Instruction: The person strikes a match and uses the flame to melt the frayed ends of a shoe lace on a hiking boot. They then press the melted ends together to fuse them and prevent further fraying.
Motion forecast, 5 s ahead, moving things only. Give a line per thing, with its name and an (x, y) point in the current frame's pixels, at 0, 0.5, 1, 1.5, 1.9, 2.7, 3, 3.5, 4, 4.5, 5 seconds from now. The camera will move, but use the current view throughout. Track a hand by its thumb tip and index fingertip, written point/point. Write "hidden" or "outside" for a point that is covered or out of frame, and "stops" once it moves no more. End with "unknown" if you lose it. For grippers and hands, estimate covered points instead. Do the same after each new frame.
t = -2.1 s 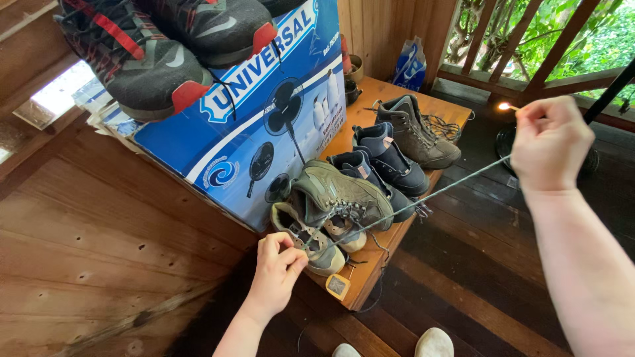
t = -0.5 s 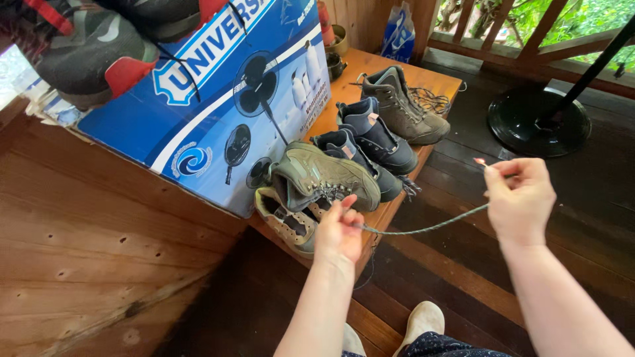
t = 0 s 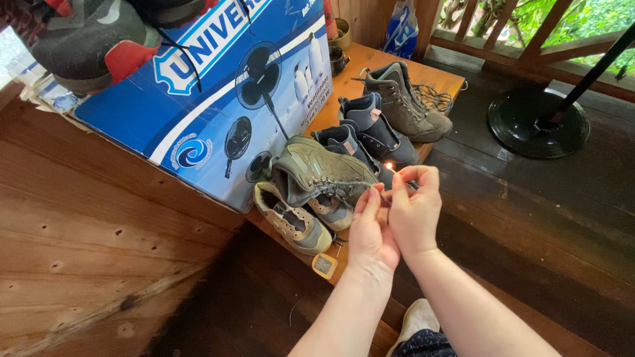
gray-green shoelace: (384, 198) (391, 205) (392, 210) (392, 219) (386, 217) (327, 201) (326, 200) stops
wooden match with burnt tip: (392, 170) (398, 174) (414, 184) (416, 188) (401, 182) (332, 189) (330, 190) (331, 189) (346, 179) (362, 227) (358, 237)
left hand: (372, 192)/(378, 189) (357, 195)/(366, 198) (333, 193)/(340, 195) (333, 189)/(338, 193) (316, 200)/(332, 205) (326, 204)/(334, 207) (323, 204)/(333, 208) (322, 199)/(326, 210) (321, 203)/(329, 207) stops
right hand: (397, 175)/(408, 176) (404, 179)/(415, 178) (421, 191)/(434, 192) (423, 196)/(437, 198) (409, 186)/(419, 188) (339, 188)/(349, 181) (338, 189)/(349, 183) (338, 189)/(349, 183) (349, 182)/(357, 179) (368, 225)/(373, 217) (361, 237)/(364, 227)

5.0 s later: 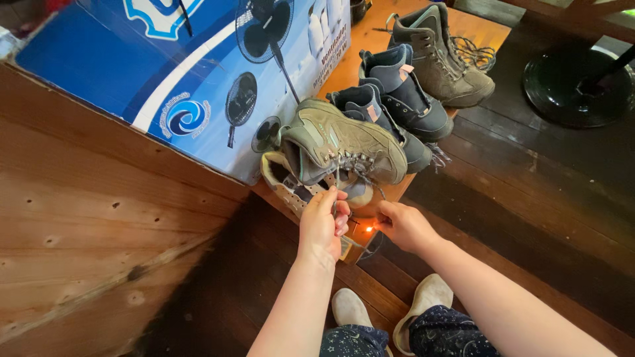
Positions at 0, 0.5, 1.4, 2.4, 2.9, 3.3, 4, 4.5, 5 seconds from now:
gray-green shoelace: (336, 186) (343, 186) (340, 186) (336, 183) (337, 185) (337, 182) (351, 205) (399, 214) (440, 195)
left hand: (332, 190)/(339, 197) (338, 192)/(344, 199) (338, 192)/(343, 198) (332, 191)/(340, 197) (334, 192)/(344, 199) (332, 190)/(339, 199) (337, 197)/(355, 202) (309, 151)/(322, 156) (410, 187)/(410, 163)
right hand: (376, 228)/(380, 218) (549, 294)/(556, 307) (373, 211)/(373, 206) (357, 160)/(342, 180) (337, 167)/(334, 175) (343, 172)/(330, 184) (352, 150)/(346, 160) (468, 232)/(459, 250) (471, 210)/(462, 222)

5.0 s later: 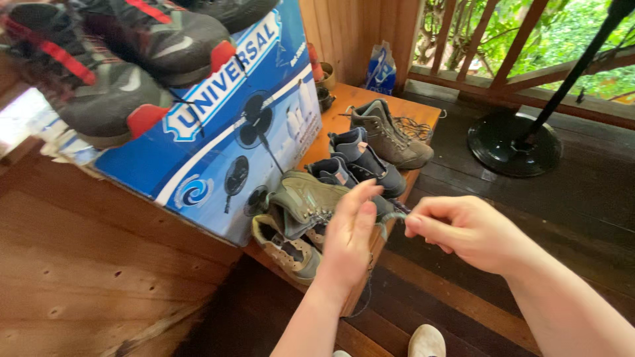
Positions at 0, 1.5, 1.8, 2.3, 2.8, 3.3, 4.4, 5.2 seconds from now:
olive green hiking boot: (308, 203) (308, 203) (308, 203) (308, 203) (308, 203) (351, 212) (354, 207) (327, 198)
gray-green shoelace: (394, 216) (425, 150) (430, 159) (432, 178) (360, 201) (381, 195) (412, 194) (345, 203)
left hand: (368, 212)/(367, 194) (367, 199)/(369, 218) (354, 201)/(350, 218) (353, 201)/(351, 216) (355, 206)/(354, 213) (352, 202)/(348, 207) (346, 200)/(347, 201) (330, 212)/(318, 199)
right hand: (417, 224)/(415, 236) (508, 89)/(515, 94) (535, 113)/(539, 113) (517, 161)/(514, 170) (366, 204)/(364, 212) (408, 195)/(412, 213) (438, 193)/(438, 207) (345, 201)/(349, 199)

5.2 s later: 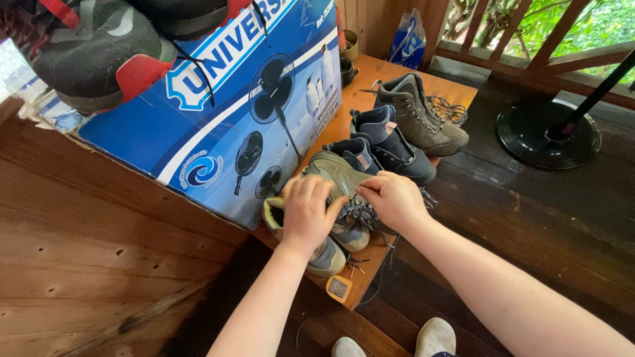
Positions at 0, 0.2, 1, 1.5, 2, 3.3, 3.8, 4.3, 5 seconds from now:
olive green hiking boot: (342, 186) (341, 192) (354, 180) (360, 180) (362, 179) (353, 174) (350, 183) (348, 198) (348, 198)
gray-green shoelace: (359, 192) (358, 196) (371, 197) (373, 191) (381, 182) (355, 197) (366, 202) (373, 197) (379, 238)
left hand: (344, 201)/(332, 187) (342, 218)/(321, 195) (335, 183)/(354, 158) (338, 178)/(360, 153) (341, 183)/(358, 153) (334, 183)/(358, 167) (338, 208)/(342, 186) (363, 217)/(365, 228) (356, 209)/(367, 214)
right hand: (360, 191)/(363, 188) (361, 188)/(364, 186) (373, 204)/(377, 194) (369, 200)/(378, 203) (386, 179)/(388, 185) (357, 202)/(358, 197) (361, 212)/(364, 200) (388, 193)/(380, 203) (397, 265)/(393, 272)

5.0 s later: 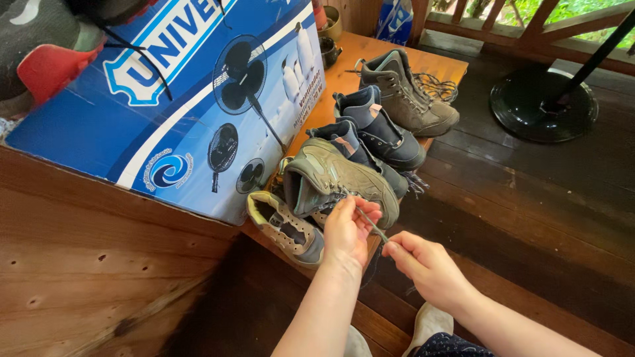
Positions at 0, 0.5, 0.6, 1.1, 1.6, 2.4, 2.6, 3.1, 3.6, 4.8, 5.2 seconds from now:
olive green hiking boot: (335, 182) (335, 182) (335, 182) (335, 182) (335, 182) (335, 182) (335, 182) (335, 182) (335, 182) (349, 186) (345, 184)
gray-green shoelace: (373, 224) (415, 221) (408, 218) (443, 256) (383, 232) (509, 222) (498, 212) (405, 233) (391, 255) (382, 260) (380, 256)
left hand: (349, 196)/(360, 201) (419, 257)/(434, 269) (407, 245)/(425, 258) (355, 208)/(375, 212) (460, 277)/(451, 261) (392, 263)/(384, 268) (382, 258)/(379, 262) (389, 247)/(392, 243) (359, 240)/(366, 235) (341, 209)/(344, 200) (341, 204)/(347, 199)
right hand: (392, 250)/(388, 257) (430, 187)/(400, 196) (424, 206)/(397, 213) (496, 263)/(473, 273) (455, 265)/(454, 286) (625, 180)/outside (612, 166)/(630, 182) (397, 254)/(393, 236) (414, 313)/(419, 319) outside (429, 353)/outside

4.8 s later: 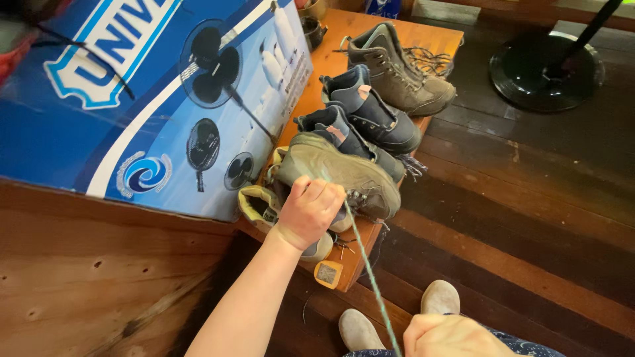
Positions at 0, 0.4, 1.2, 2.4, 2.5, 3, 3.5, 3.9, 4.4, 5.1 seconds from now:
olive green hiking boot: (345, 176) (340, 174) (320, 163) stops
gray-green shoelace: (370, 273) (369, 263) (349, 218) (289, 199) stops
small wooden match box: (327, 274) (327, 274) (327, 274) (325, 252) (325, 248) (335, 243) (322, 240) (345, 272) (345, 272) (319, 271)
left hand: (337, 199)/(341, 190) (338, 194)/(344, 188) (339, 284)/(309, 256) (334, 268)/(310, 229) (337, 271)/(301, 219) (341, 266)/(329, 226) (332, 260)/(308, 223) (336, 280)/(338, 234) (336, 286)/(339, 237) (318, 288)/(307, 249)
right hand: outside (430, 351)/outside (380, 248)/(377, 237) (332, 269)/(329, 231) (335, 267)/(332, 226) (353, 264)/(339, 218) (362, 266)/(351, 256) (373, 261)/(367, 253) (366, 263)/(363, 253) (367, 215)/(369, 221)

